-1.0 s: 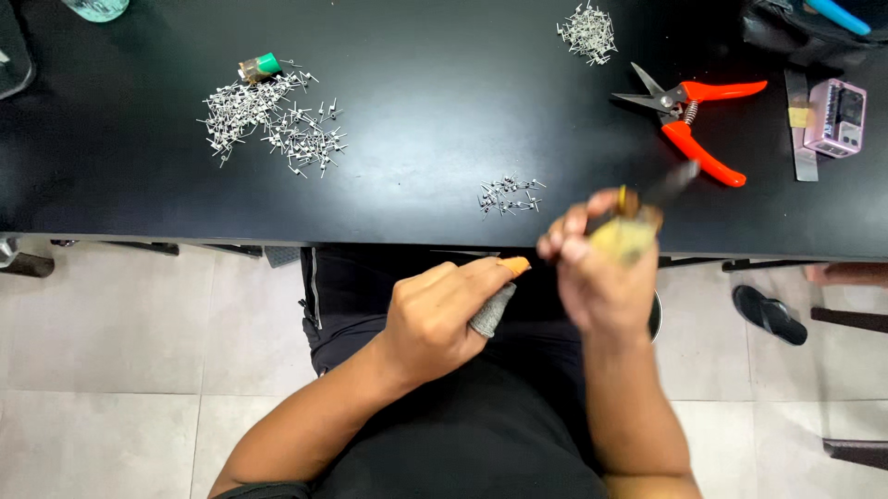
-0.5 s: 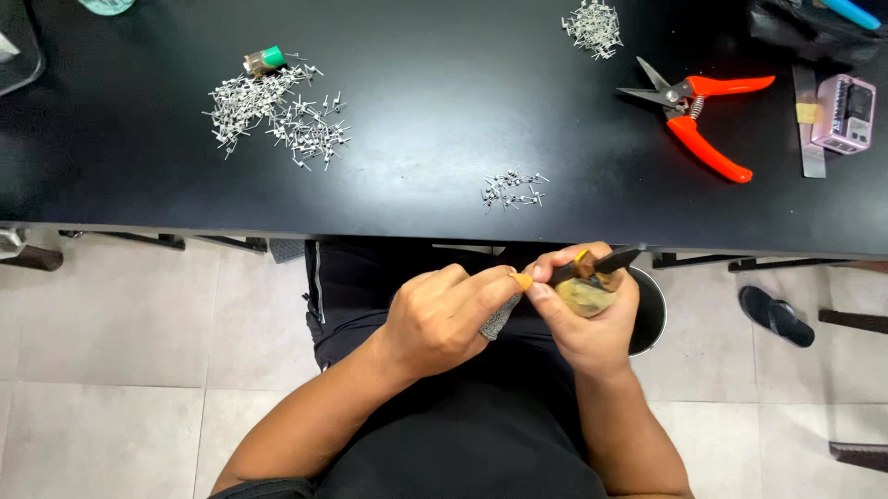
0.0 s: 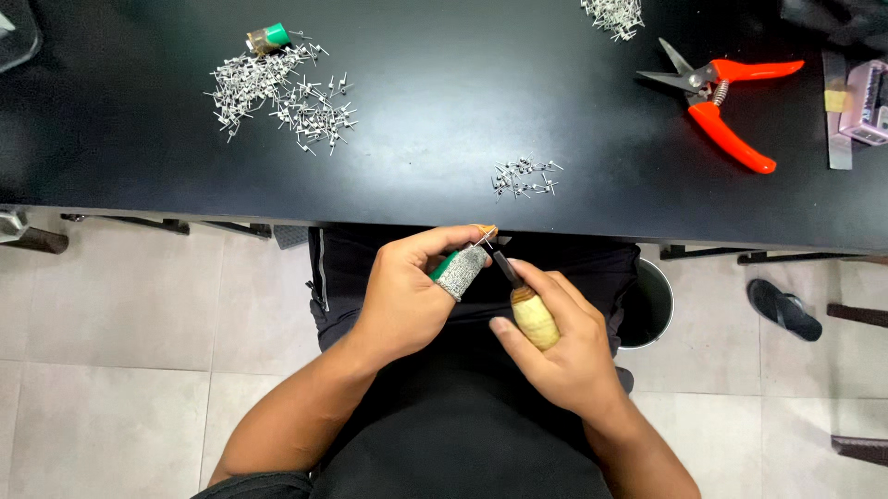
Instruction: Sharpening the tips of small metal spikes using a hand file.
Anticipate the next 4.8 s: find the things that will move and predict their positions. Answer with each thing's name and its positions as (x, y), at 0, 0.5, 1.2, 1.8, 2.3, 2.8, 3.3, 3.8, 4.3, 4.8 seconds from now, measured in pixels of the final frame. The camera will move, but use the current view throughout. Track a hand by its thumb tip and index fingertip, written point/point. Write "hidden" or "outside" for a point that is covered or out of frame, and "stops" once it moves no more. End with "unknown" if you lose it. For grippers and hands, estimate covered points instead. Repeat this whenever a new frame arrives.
hand file with yellow wrapped handle: (526, 304) (529, 303) (525, 309) (526, 310) (518, 305) (542, 395) (608, 148) (555, 172) (640, 145) (605, 237)
green-handled pin holder: (448, 268) (453, 267) (447, 272) (443, 259) (448, 267) (394, 226) (303, 140) (385, 203) (472, 237) (480, 246)
small metal spike: hidden hidden hidden hidden hidden hidden hidden hidden (572, 151) (555, 184)
left hand: (485, 261)/(491, 233) (490, 264)/(498, 238) (478, 273)/(495, 250) (471, 259)/(486, 237) (476, 266)/(496, 245) (433, 219)/(442, 201) (311, 140)/(312, 75) (414, 193)/(418, 152) (508, 227)/(516, 204) (497, 249)/(531, 244)
right hand: (498, 319)/(510, 264) (509, 314)/(513, 263) (508, 317)/(509, 267) (509, 326)/(507, 273) (501, 321)/(504, 274) (541, 423)/(510, 380) (594, 173)/(587, 141) (553, 193)/(553, 170) (568, 162)/(603, 125) (534, 251)/(562, 220)

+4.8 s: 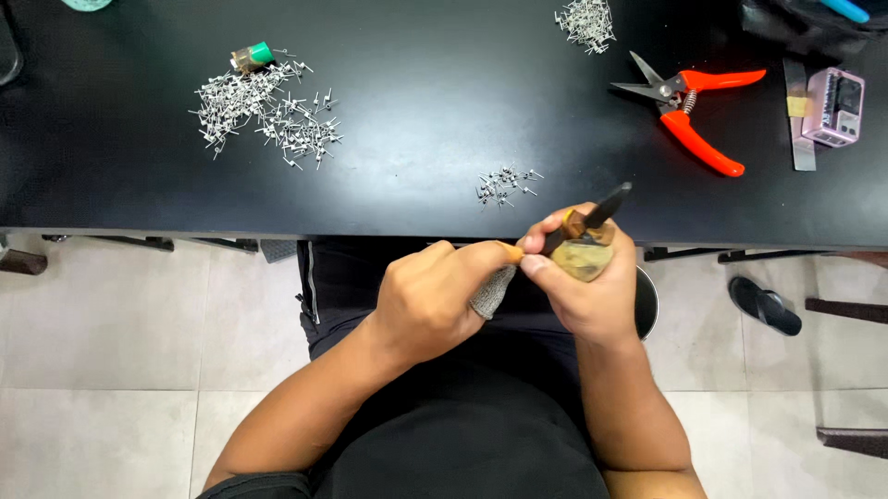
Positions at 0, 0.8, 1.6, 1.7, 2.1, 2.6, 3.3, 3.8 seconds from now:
hand file with yellow wrapped handle: (587, 243) (555, 257) (515, 313) stops
green-handled pin holder: (467, 255) (480, 270) (444, 277) (445, 278) (443, 278) (440, 278) stops
small metal spike: (537, 193) (507, 255) (486, 257) (489, 259) (493, 252) (485, 257) (481, 258) (484, 264)
left hand: (483, 258)/(516, 252) (478, 259)/(503, 243) (481, 275)/(489, 244) (483, 276)/(493, 248) (473, 261)/(493, 248) (469, 278)/(486, 253) (468, 272)/(486, 249) (472, 282)/(482, 256)
right hand: (520, 259)/(545, 228) (538, 278)/(533, 225) (497, 328)/(498, 272) (498, 327)/(499, 271) (503, 324)/(504, 271) (500, 323)/(499, 272) (496, 329)/(495, 276) (498, 333)/(499, 279)

